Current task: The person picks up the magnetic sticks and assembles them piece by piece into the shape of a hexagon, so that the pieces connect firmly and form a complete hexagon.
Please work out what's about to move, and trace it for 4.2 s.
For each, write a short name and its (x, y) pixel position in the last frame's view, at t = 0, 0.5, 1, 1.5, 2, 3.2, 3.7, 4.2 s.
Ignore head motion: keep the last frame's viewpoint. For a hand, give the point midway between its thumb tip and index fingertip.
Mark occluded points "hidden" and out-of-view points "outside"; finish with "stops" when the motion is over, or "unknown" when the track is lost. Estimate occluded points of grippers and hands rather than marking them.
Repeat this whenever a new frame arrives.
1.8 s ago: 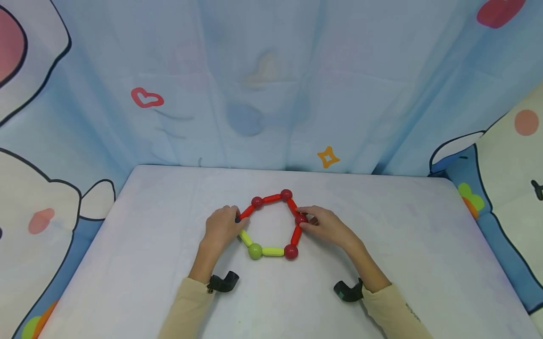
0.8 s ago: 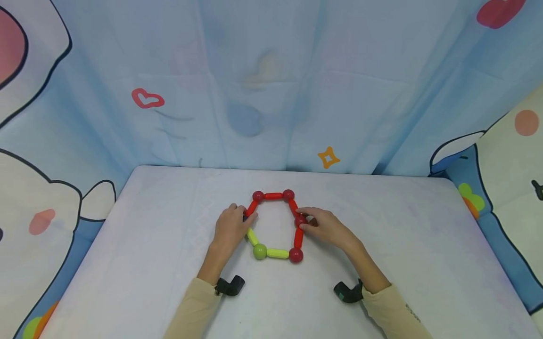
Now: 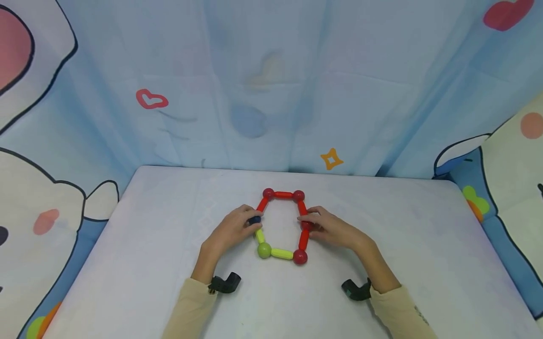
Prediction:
right hand: (318, 227) (316, 233) (316, 235) (317, 236) (315, 225) (317, 226) (318, 223) (320, 208)

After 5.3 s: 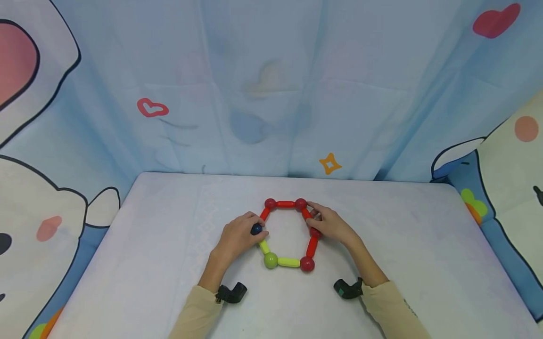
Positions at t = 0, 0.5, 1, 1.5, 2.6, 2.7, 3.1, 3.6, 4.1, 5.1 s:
left hand: (281, 228) (280, 220) (278, 219) (283, 223) (282, 213) (282, 213) (283, 214) (281, 213) (280, 210) (265, 197)

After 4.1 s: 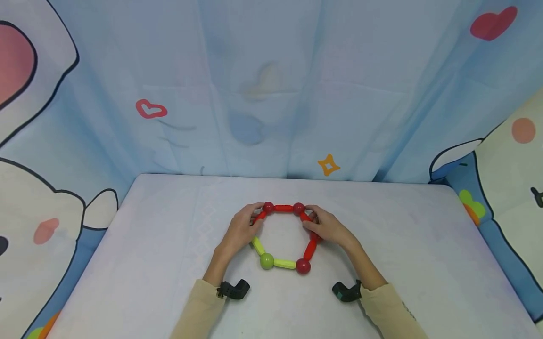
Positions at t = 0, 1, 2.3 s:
left hand: (279, 211) (264, 198) unknown
right hand: (318, 214) (329, 211) unknown

